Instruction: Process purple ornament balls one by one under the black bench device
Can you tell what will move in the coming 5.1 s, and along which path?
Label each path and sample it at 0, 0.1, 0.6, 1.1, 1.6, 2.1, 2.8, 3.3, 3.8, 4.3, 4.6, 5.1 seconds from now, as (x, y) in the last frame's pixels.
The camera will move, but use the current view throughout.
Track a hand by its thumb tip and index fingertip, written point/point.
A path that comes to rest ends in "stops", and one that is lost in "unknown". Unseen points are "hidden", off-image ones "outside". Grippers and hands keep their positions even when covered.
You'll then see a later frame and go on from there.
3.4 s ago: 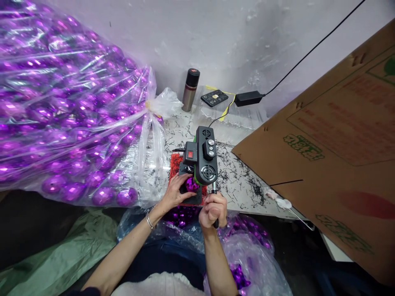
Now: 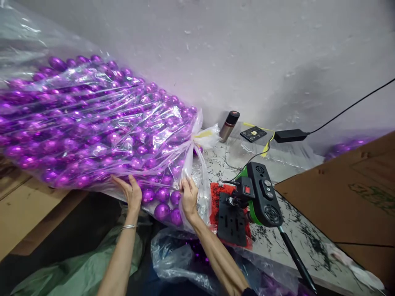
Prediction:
black drill press lever handle: (297, 260) (297, 260) (297, 260) (297, 260) (297, 260) (297, 260) (297, 260) (297, 260) (297, 260) (297, 260) (297, 260) (287, 264)
large plastic bag of purple balls: (102, 127) (101, 127) (109, 127) (116, 124) (130, 122) (120, 132) (150, 144) stops
clear plastic collecting bag: (194, 261) (194, 261) (194, 261) (194, 261) (194, 261) (194, 261) (216, 277) (222, 283) (221, 281) (212, 278) stops
purple ornament ball: hidden hidden hidden hidden hidden hidden (211, 181) (226, 218) (241, 222) stops
left hand: (131, 176)/(111, 177) (134, 173)/(115, 174) (134, 171)/(124, 169) (116, 155)/(102, 154) (141, 152)/(129, 150) (129, 176)/(110, 166) (205, 182)/(209, 169) (202, 199)/(202, 200) (226, 213)/(216, 201) (230, 223)/(223, 206) (234, 227)/(230, 208) (234, 227)/(229, 207)
right hand: (182, 178)/(174, 184) (184, 181)/(175, 185) (184, 188)/(176, 190) (177, 199)/(168, 199) (183, 190)/(178, 187) (171, 192)/(177, 176) (194, 246)/(195, 228) (202, 262)/(198, 245) (218, 275)/(215, 256) (233, 277)/(227, 258) (265, 273)/(265, 256) (278, 251)/(264, 249)

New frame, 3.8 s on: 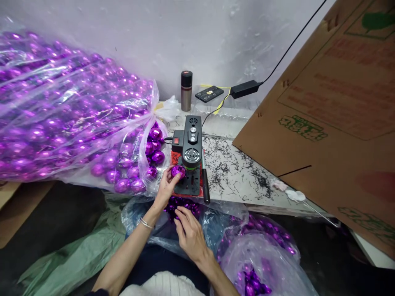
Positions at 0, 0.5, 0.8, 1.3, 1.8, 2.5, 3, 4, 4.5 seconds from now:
black drill press lever handle: (206, 187) (206, 187) (206, 187) (204, 193) (203, 195) (208, 190) stops
purple ornament ball: (178, 173) (184, 174) (187, 175) (187, 176) (186, 175) (184, 177) (182, 199) hidden hidden
purple ornament ball: hidden hidden hidden hidden hidden (160, 158) (159, 155) (177, 176) (189, 176)
left hand: (180, 173)/(175, 166) (189, 182)/(183, 169) (194, 184)/(190, 170) (195, 184)/(190, 169) (195, 185)/(190, 170) (194, 186)/(189, 170) (159, 162)/(165, 151) (175, 174)/(178, 171) (194, 180)/(188, 169)
right hand: (176, 222)/(171, 209) (188, 220)/(182, 208) (206, 209)/(203, 196) (202, 186)/(195, 189) (202, 193)/(196, 196) (207, 181)/(199, 191) (204, 180)/(196, 191) (204, 174)/(196, 187) (203, 177)/(194, 186)

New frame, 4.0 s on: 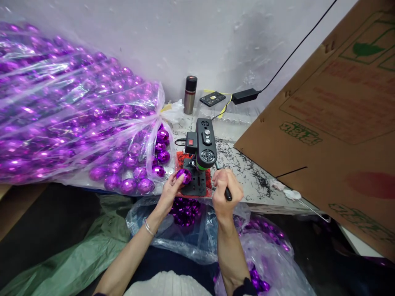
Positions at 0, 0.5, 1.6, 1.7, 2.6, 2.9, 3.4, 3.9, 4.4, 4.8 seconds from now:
black drill press lever handle: (224, 186) (223, 188) (215, 194) (215, 195) (219, 193) (218, 193) (221, 190) (221, 191) (220, 191) (216, 194)
purple ornament ball: (184, 177) (195, 177) (196, 177) (196, 178) hidden hidden hidden hidden hidden hidden
purple ornament ball: (164, 157) (164, 157) (164, 157) (164, 157) (164, 157) (164, 157) (165, 165) (186, 177) (195, 176) (196, 178)
left hand: (183, 175)/(183, 173) (200, 181)/(193, 170) (200, 182)/(193, 170) (199, 182)/(193, 170) (170, 169)/(171, 160) (170, 160)/(164, 153) (158, 161)/(169, 160) (192, 179)/(186, 170) (199, 182)/(195, 171) (200, 181)/(195, 171)
right hand: (220, 174)/(212, 186) (219, 177)/(210, 185) (215, 191)/(205, 194) (214, 191)/(205, 194) (216, 184)/(207, 194) (216, 184)/(207, 194) (218, 181)/(209, 192) (217, 180)/(209, 190) (217, 181)/(207, 189) (215, 188)/(206, 194)

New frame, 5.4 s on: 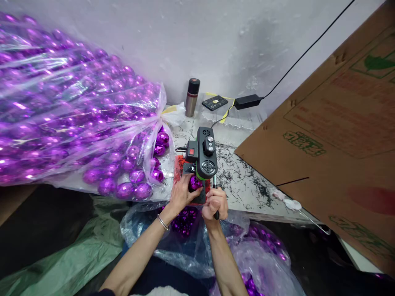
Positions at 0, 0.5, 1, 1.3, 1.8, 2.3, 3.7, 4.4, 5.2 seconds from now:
black drill press lever handle: (216, 204) (228, 197) (221, 201) (221, 201) (229, 195) (226, 199) (218, 204) (219, 202) (225, 199)
purple ornament ball: (157, 176) (157, 176) (158, 176) (165, 171) (187, 182) (195, 182) (197, 184) hidden hidden
purple ornament ball: hidden hidden hidden hidden (159, 164) (159, 164) (159, 164) (159, 164) (173, 178)
left hand: (200, 187)/(194, 176) (201, 201)/(198, 184) (162, 174)/(155, 174) (170, 175)/(164, 161) (189, 183)/(185, 171) (195, 189)/(194, 174) (199, 190)/(196, 175) (168, 184)/(170, 174) (173, 177)/(174, 170)
right hand: (216, 201)/(205, 203) (224, 185)/(215, 199) (219, 192)/(209, 202) (219, 193)/(209, 202) (226, 182)/(216, 196) (223, 186)/(213, 197) (216, 201)/(206, 204) (219, 195)/(208, 204) (224, 186)/(214, 200)

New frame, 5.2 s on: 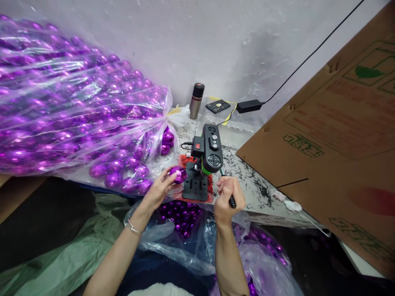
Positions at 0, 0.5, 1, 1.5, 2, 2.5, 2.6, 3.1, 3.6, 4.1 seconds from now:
black drill press lever handle: (228, 192) (229, 192) (224, 197) (219, 199) (214, 199) (226, 196) (223, 197) (222, 197) (230, 192) (230, 192)
purple ornament ball: (177, 174) (196, 180) (198, 181) (199, 180) (199, 181) (196, 202) (194, 209) hidden hidden hidden
purple ornament ball: hidden hidden hidden hidden hidden (167, 148) (167, 148) (168, 148) (181, 172) (193, 183)
left hand: (178, 173)/(178, 168) (199, 185)/(196, 173) (201, 186)/(196, 173) (202, 187)/(196, 174) (202, 187)/(197, 173) (198, 212)/(195, 187) (186, 185)/(185, 169) (173, 152)/(167, 144) (176, 167)/(182, 170) (196, 190)/(189, 176)
right hand: (227, 180)/(217, 194) (227, 180)/(217, 191) (221, 188)/(212, 195) (218, 195)/(208, 197) (216, 195)/(206, 197) (224, 184)/(215, 194) (222, 188)/(212, 197) (221, 188)/(211, 198) (228, 179)/(218, 192) (228, 179)/(218, 192)

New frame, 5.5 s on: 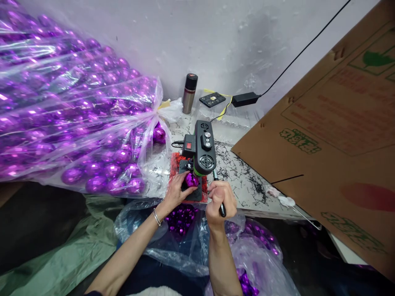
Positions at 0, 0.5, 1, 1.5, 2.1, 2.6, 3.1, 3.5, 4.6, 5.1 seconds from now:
black drill press lever handle: (220, 199) (214, 202) (213, 202) (212, 202) (217, 201) (220, 199) (220, 199) (219, 200) (224, 193) (224, 193)
purple ornament ball: (192, 180) (192, 180) (191, 181) (191, 181) (169, 226) hidden hidden hidden hidden hidden
purple ornament ball: (159, 135) (159, 135) (159, 135) (159, 135) (158, 135) (164, 161) (171, 184) (168, 186) hidden hidden
left hand: (198, 187)/(191, 174) (198, 187)/(192, 175) (196, 187)/(191, 174) (197, 186)/(193, 172) (163, 143)/(164, 132) (162, 156)/(166, 156) (168, 178)/(175, 180) (164, 178)/(173, 182) (162, 187)/(156, 176) (139, 174)/(139, 168)
right hand: (215, 188)/(206, 198) (213, 196)/(203, 200) (212, 197)/(202, 200) (214, 195)/(203, 201) (216, 190)/(207, 202) (219, 187)/(208, 199) (218, 188)/(207, 198) (214, 189)/(208, 195) unknown

